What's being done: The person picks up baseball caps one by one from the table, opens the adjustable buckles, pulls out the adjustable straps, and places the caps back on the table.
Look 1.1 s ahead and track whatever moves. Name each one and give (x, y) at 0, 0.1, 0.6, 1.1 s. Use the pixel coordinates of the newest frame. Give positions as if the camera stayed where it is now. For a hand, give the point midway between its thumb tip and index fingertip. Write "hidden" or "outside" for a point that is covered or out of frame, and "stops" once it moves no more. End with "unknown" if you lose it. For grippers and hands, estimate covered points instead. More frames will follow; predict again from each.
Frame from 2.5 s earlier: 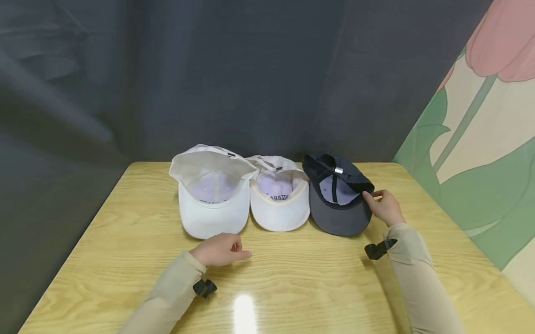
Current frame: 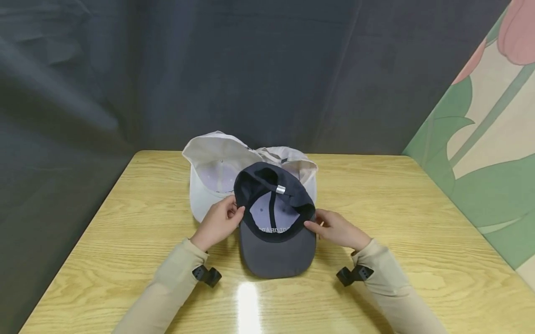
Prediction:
right hand: (314, 223) (317, 216) (301, 189) (298, 194)

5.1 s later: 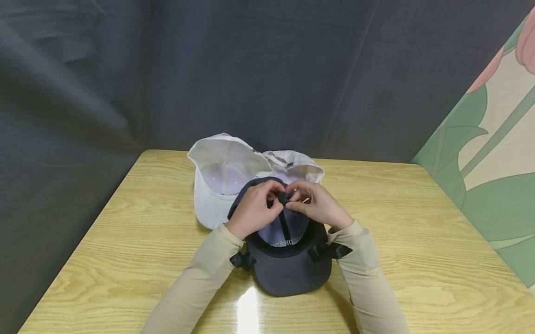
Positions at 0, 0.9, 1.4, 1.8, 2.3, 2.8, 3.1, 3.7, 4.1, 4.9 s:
left hand: (289, 197) (278, 187) (284, 189) (285, 190) stops
right hand: (291, 200) (295, 193) (298, 197) (302, 197) (298, 188) (294, 191) (292, 196) (292, 197) (295, 195) (298, 190)

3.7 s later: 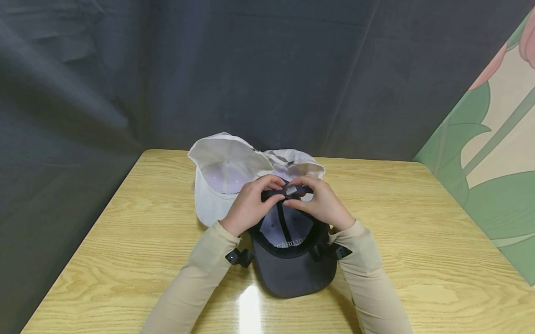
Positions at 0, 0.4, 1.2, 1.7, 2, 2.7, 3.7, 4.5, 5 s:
left hand: (290, 190) (290, 191) (289, 192) (291, 194) (291, 192) (288, 190) (279, 184) (273, 179) (262, 169)
right hand: (292, 196) (296, 194) (299, 189) (294, 192) (292, 193) (298, 190) (305, 187) stops

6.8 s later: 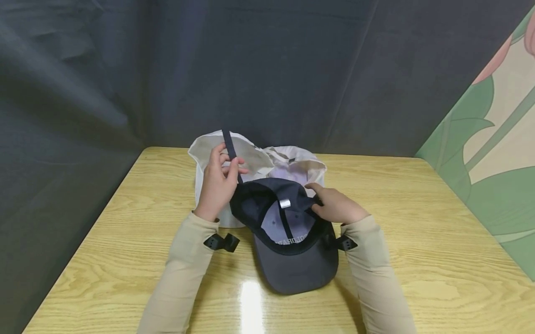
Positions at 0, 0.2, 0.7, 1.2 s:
left hand: (240, 151) (238, 151) (267, 175) (254, 173)
right hand: (315, 196) (322, 199) (326, 218) (325, 219)

